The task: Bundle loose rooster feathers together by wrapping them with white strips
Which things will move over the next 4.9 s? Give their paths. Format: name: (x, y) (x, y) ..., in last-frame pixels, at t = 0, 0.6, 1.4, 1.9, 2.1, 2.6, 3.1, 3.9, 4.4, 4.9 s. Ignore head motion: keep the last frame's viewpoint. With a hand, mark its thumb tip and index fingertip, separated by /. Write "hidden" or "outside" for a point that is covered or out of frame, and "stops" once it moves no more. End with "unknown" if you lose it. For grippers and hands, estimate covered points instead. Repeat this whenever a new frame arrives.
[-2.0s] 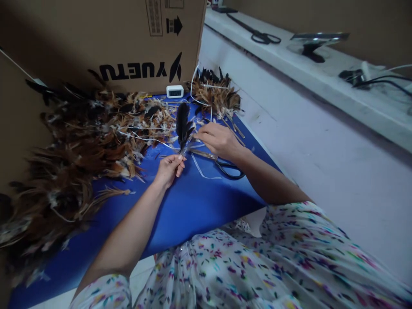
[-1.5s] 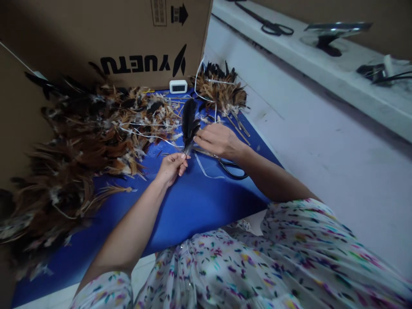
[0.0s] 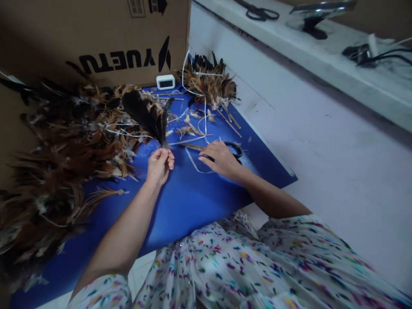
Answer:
bunch of black rooster feathers: (150, 120) (148, 120) (153, 120) (152, 120) (152, 119) (161, 122) (179, 126) (186, 130) (220, 151) (201, 142)
short white tying strip: (196, 168) (196, 168) (197, 167) (197, 165) (199, 164) (185, 155) (184, 155) (185, 157) (186, 161) (184, 158)
left hand: (169, 148)/(168, 154) (169, 147)/(167, 154) (171, 150)/(168, 155) (171, 150)/(169, 155) (171, 150)/(169, 156) (176, 150)/(173, 158) (183, 154)/(180, 161) (185, 155)/(182, 162) (185, 165)/(187, 172) (184, 158)/(184, 168)
right hand: (200, 158)/(200, 156) (207, 154)/(206, 151) (203, 173)/(206, 176) (198, 168)/(193, 166) (195, 160)/(190, 158) (189, 150)/(186, 152) (190, 153)/(190, 156) (187, 156)/(187, 159) (190, 164)/(189, 166) unknown

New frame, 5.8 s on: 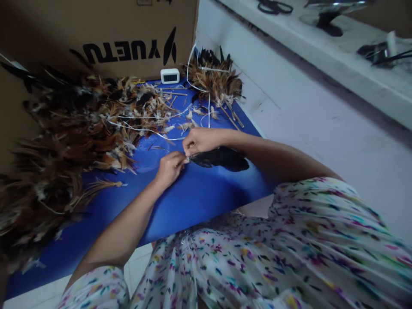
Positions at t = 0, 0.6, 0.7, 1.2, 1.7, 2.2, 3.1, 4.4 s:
bunch of black rooster feathers: (218, 158) (195, 129) (196, 128) (197, 126) (195, 128) (194, 130) (192, 131) (186, 137)
short white tying strip: (187, 158) (177, 151) (178, 151) (181, 151) (181, 152) (182, 153) (182, 152) (185, 157)
left hand: (186, 159)/(187, 164) (178, 150)/(179, 156) (179, 151)/(180, 156) (185, 156)/(182, 153) (181, 149)/(178, 149) (183, 153)/(180, 151) (184, 158)/(185, 158) (185, 155)/(181, 156)
right hand: (189, 154)/(190, 156) (178, 149)/(187, 154) (179, 147)/(188, 153) (183, 144)/(192, 149) (182, 147)/(189, 152) (184, 149)/(190, 154) (184, 150)/(188, 157) (187, 157)/(187, 159)

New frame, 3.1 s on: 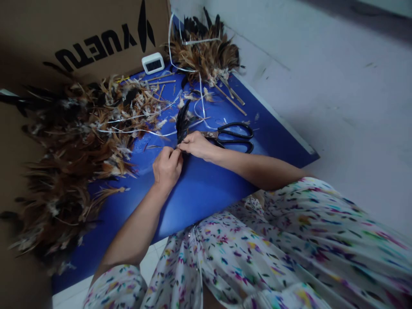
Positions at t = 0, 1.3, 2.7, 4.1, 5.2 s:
bunch of black rooster feathers: (183, 124) (178, 131) (172, 133) stops
left hand: (180, 154)/(182, 154) (180, 151)/(178, 152) (181, 153)/(181, 155) (182, 154)/(175, 154) (175, 151)/(171, 152)
right hand: (178, 146)/(184, 152) (183, 152)/(184, 154) (182, 138)/(181, 142) (179, 147)/(179, 152) (178, 150)/(175, 149)

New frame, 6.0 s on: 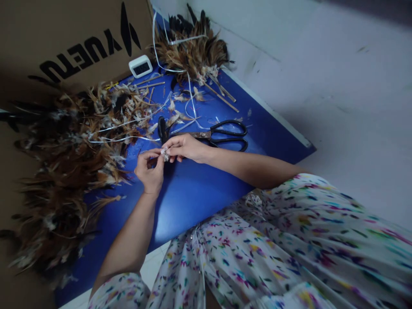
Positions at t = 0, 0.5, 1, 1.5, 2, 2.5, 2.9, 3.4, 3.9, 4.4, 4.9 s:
bunch of black rooster feathers: (164, 132) (169, 128) (168, 128) (175, 127) (178, 125) (183, 126) (179, 126) (177, 126) (181, 125) (185, 126) (186, 130)
left hand: (163, 153)/(156, 156) (165, 154)/(153, 153) (166, 153)/(155, 151) (165, 151)/(155, 152) (165, 152)/(156, 153) (164, 152)/(158, 154) (166, 152)/(159, 154) (167, 152)/(162, 151) (164, 151)/(157, 154) (161, 150)/(153, 153) (156, 148)/(150, 152)
right hand: (166, 154)/(162, 151) (167, 154)/(165, 153) (169, 154)/(167, 153) (171, 152)/(171, 151) (173, 152)/(174, 151) (176, 152)/(175, 151) (173, 154)/(172, 148) (173, 149)/(168, 149) (172, 149)/(172, 150) (172, 148)/(172, 150) (175, 151)/(173, 152)

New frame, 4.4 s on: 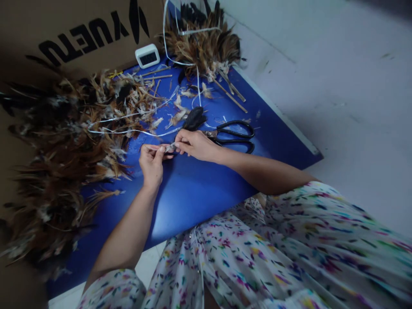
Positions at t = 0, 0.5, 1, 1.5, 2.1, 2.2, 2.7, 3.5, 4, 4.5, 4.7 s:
bunch of black rooster feathers: (192, 123) (192, 126) (192, 128) (193, 129) (192, 129) (190, 129) (188, 132) (190, 134) stops
short white tying strip: (170, 148) (168, 147) (168, 147) (164, 149) (169, 153) (168, 153) (164, 154) (166, 157) (168, 154) (171, 156) (172, 154)
left hand: (165, 146)/(156, 148) (161, 144)/(153, 148) (158, 143)/(152, 147) (162, 144)/(154, 147) (168, 150)/(167, 150) (167, 149)/(166, 150) (162, 150)/(160, 150) (167, 153)/(160, 153) (172, 158)/(160, 154) (177, 161)/(169, 158) (177, 161)/(170, 159)
right hand: (177, 145)/(177, 146) (180, 148)/(177, 148) (181, 149)/(178, 150) (175, 150)/(170, 145) (176, 148)/(172, 149) (177, 150)/(173, 148) (177, 150)/(168, 146) (176, 149)/(171, 151) (176, 153)/(173, 154) stops

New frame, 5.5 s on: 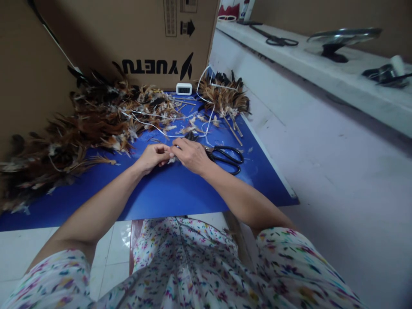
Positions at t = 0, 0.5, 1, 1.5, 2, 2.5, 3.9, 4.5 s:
bunch of black rooster feathers: (189, 138) (188, 138) (188, 137) (193, 137) (192, 135) (175, 136) (187, 135) (187, 135)
right hand: (172, 150)/(171, 152) (177, 149)/(167, 142) (176, 151)/(167, 149) (172, 152)/(170, 153) (174, 152)/(171, 153) stops

